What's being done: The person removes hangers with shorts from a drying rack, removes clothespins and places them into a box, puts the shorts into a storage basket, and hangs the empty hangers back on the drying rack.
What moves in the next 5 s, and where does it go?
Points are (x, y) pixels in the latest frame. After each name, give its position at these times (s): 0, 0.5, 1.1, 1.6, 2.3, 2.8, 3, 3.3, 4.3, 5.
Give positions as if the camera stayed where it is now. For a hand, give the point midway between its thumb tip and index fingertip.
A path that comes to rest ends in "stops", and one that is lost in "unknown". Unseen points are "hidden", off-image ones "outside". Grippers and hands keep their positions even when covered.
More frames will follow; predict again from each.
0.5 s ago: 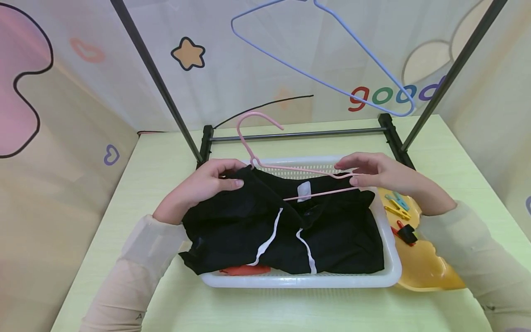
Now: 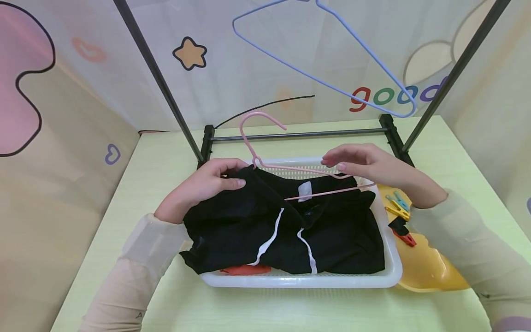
pink clothes hanger: (264, 182) (264, 182) (265, 180) (267, 180) (277, 177) (290, 174) (297, 172) (305, 170) (337, 165) (362, 155)
right hand: (330, 165) (316, 164) (309, 168) (310, 174) (322, 171) (334, 166) (338, 166) (345, 164) (378, 159) (401, 152)

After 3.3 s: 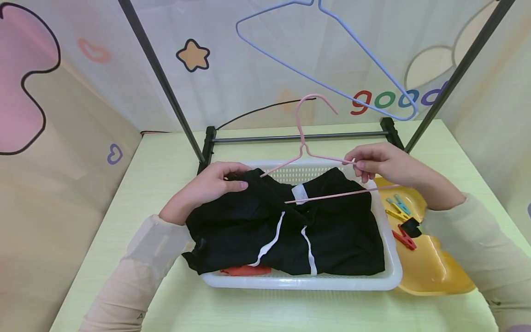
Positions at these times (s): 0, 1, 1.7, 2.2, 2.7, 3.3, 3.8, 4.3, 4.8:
pink clothes hanger: (306, 172) (338, 167) (362, 157) (377, 151) (390, 144) (357, 148) (321, 154) (298, 151) (278, 140)
left hand: (255, 178) (249, 177) (246, 178) (243, 180) (241, 180) (238, 183) (231, 182) (223, 183) (216, 186)
right hand: (346, 166) (379, 161) (401, 154) (414, 152) (427, 146) (394, 147) (361, 149) (339, 145) (321, 136)

